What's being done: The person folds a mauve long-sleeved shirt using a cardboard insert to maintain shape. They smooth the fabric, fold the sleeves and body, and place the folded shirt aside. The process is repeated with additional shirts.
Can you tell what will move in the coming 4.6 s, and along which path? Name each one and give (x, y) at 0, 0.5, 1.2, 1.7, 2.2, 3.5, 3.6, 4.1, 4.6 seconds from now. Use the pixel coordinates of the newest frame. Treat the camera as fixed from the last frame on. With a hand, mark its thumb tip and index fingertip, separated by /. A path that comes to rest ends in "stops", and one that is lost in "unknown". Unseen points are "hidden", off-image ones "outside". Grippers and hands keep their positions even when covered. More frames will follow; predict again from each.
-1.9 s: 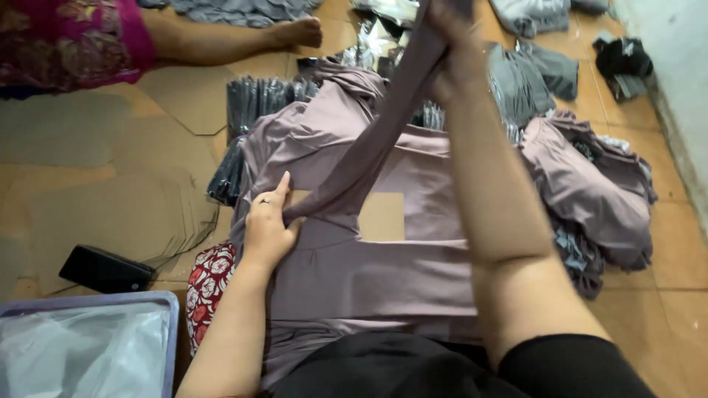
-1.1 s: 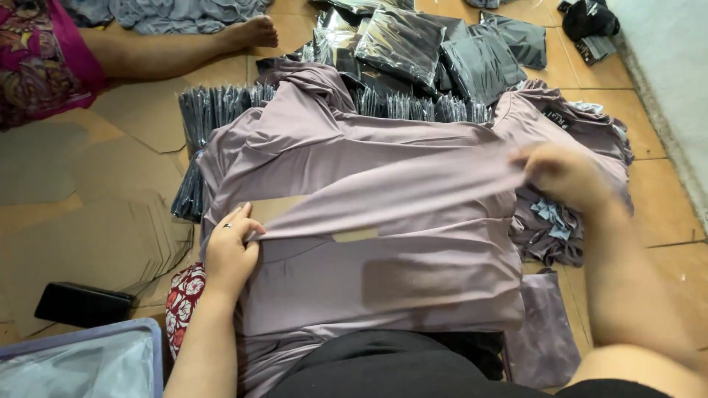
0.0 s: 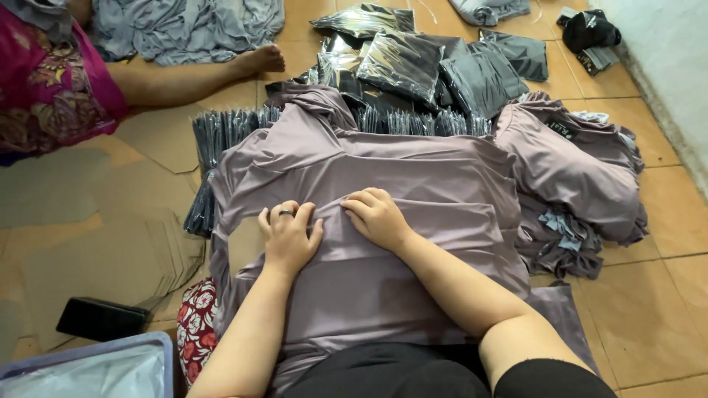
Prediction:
mauve long-sleeved shirt: (365, 210) (360, 210) (372, 210) (376, 207) (371, 204) (363, 228) (366, 228) (365, 229) (358, 227)
left hand: (320, 224)/(310, 208) (326, 228)/(313, 211) (260, 156)/(253, 166) (262, 130)/(258, 140) (262, 185)/(259, 194) (262, 286)/(262, 290) stops
right hand: (347, 210)/(345, 206) (351, 207)/(349, 207) (350, 217)/(349, 207) (351, 217)/(350, 208) (346, 215)/(350, 187) (535, 256)/(540, 247) (531, 234)/(527, 224) (480, 253)/(480, 250) (495, 235)/(504, 216)

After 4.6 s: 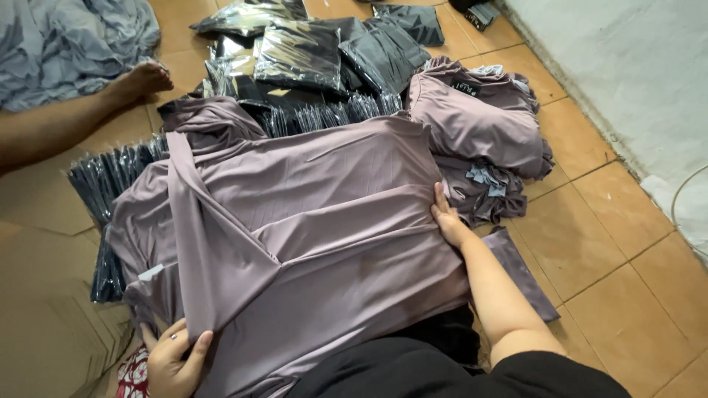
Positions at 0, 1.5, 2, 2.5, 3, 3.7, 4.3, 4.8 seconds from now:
mauve long-sleeved shirt: (299, 238) (290, 281) (329, 262) (320, 254) (319, 251) (316, 250) (310, 253) (308, 257)
left hand: (207, 337)/(207, 341) (223, 340)/(227, 334) (221, 300)/(221, 305) (347, 276)/(360, 257) (362, 305)/(359, 244) stops
right hand: (434, 206)/(437, 185) (617, 314)/(604, 278) (512, 210)/(520, 202) (455, 207)/(456, 211) (490, 195)/(496, 205) (418, 225)/(417, 193) (444, 205)/(444, 190) (456, 213)/(449, 205)

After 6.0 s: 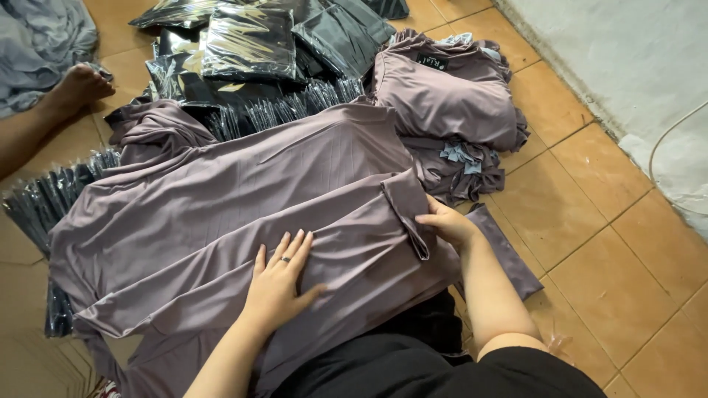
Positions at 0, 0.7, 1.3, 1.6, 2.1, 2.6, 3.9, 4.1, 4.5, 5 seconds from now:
mauve long-sleeved shirt: (277, 265) (226, 303) (195, 341) (159, 364) (182, 347) (196, 345) (552, 231) (522, 230) (500, 265) (474, 263)
left hand: (326, 290)/(312, 236) (299, 256)/(301, 244) (132, 361)/(131, 332) (125, 357)/(86, 340) (174, 324)/(130, 301) (160, 326)/(127, 302) (265, 264)/(275, 238) (260, 257)/(269, 233) (239, 266)/(247, 244) (194, 297)/(170, 266)
right hand: (416, 219)/(408, 193) (350, 332)/(320, 313) (309, 331)/(276, 318) (270, 304)/(248, 278) (262, 292)/(252, 240) (281, 272)/(281, 247) (567, 264)/(566, 260) (538, 264)/(539, 265) (514, 290)/(513, 292) (493, 224)/(514, 210)

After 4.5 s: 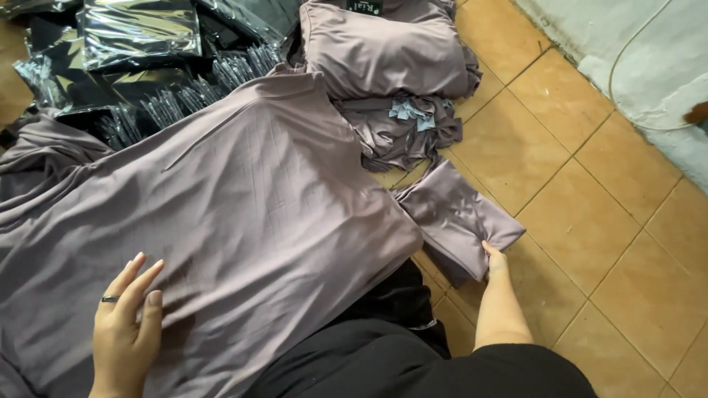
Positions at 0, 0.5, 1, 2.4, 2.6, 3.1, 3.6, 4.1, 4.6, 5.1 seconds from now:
mauve long-sleeved shirt: (459, 221) (401, 278) stops
mauve long-sleeved shirt: (216, 238) (216, 238) (216, 238) (216, 238) (216, 238) (216, 238) (216, 238) (216, 238) (216, 238) (201, 286)
brown cardboard insert: hidden hidden hidden outside outside outside outside outside (102, 343) (79, 338)
left hand: (152, 295)/(158, 269) (110, 337)/(71, 311) outside outside outside outside outside outside outside outside
right hand: (480, 240)/(480, 242) (444, 183)/(463, 164) (222, 167)/(210, 135) (241, 134)/(234, 109) (239, 136)/(232, 111) (242, 135)/(239, 109) (163, 267)/(83, 247) outside (204, 342)/(161, 341) (182, 362)/(139, 343)

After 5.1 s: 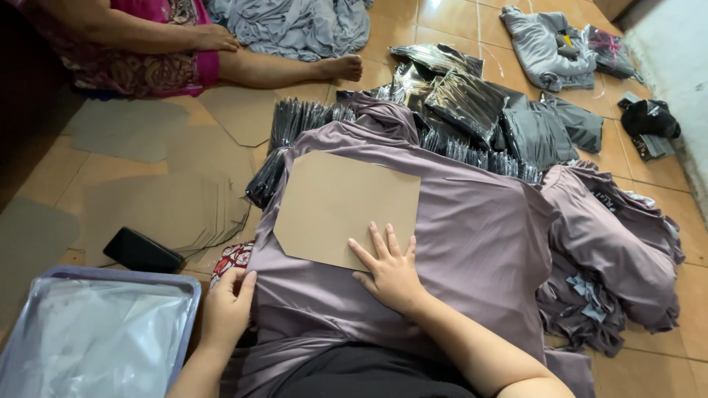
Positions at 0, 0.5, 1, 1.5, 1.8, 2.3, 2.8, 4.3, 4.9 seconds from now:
mauve long-sleeved shirt: (420, 249) (417, 255) (414, 250) (405, 258) (416, 262) (405, 232) (403, 233) (389, 260) (393, 256)
brown cardboard insert: (347, 210) (340, 185) stops
left hand: (253, 278)/(253, 284) (255, 312)/(260, 297) (260, 339)/(264, 327) unknown
right hand: (355, 277)/(350, 243) (345, 353)/(333, 311) (413, 319)/(397, 313) (595, 378)/(578, 344) (608, 310)/(585, 305) (547, 281)/(531, 277) (562, 291)/(559, 280) (482, 236)/(478, 224) (411, 207)/(405, 203)

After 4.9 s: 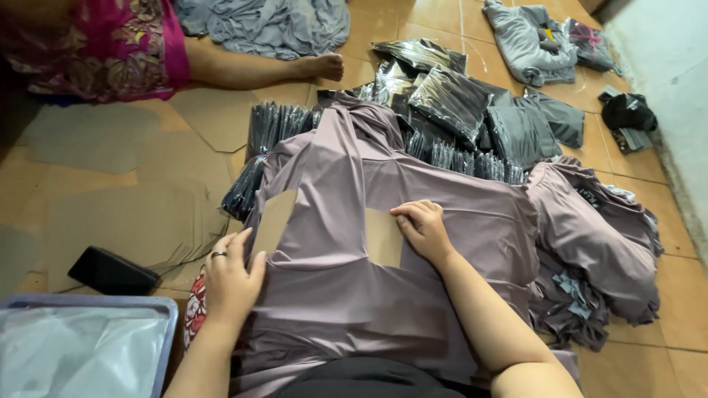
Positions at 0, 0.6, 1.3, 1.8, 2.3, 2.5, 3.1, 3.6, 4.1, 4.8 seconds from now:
mauve long-sleeved shirt: (382, 265) (368, 260) (382, 256) (401, 249) (400, 241) (398, 240) (394, 229) (394, 223) (398, 230) (416, 218)
left hand: (265, 256)/(254, 232) (324, 258)/(302, 210) (306, 232)/(301, 214) (287, 236)/(299, 234) (286, 241)/(297, 242) (292, 244)/(301, 240) (363, 223)/(355, 204) (365, 227)/(353, 204) (340, 178)/(331, 163) (325, 118)/(314, 121)
right hand: (398, 217)/(392, 214) (345, 179)/(360, 178) (547, 27)/(545, 23) (591, 171)/(587, 167) (548, 294)/(530, 288) (549, 279)/(536, 288) (390, 217)/(388, 211) stops

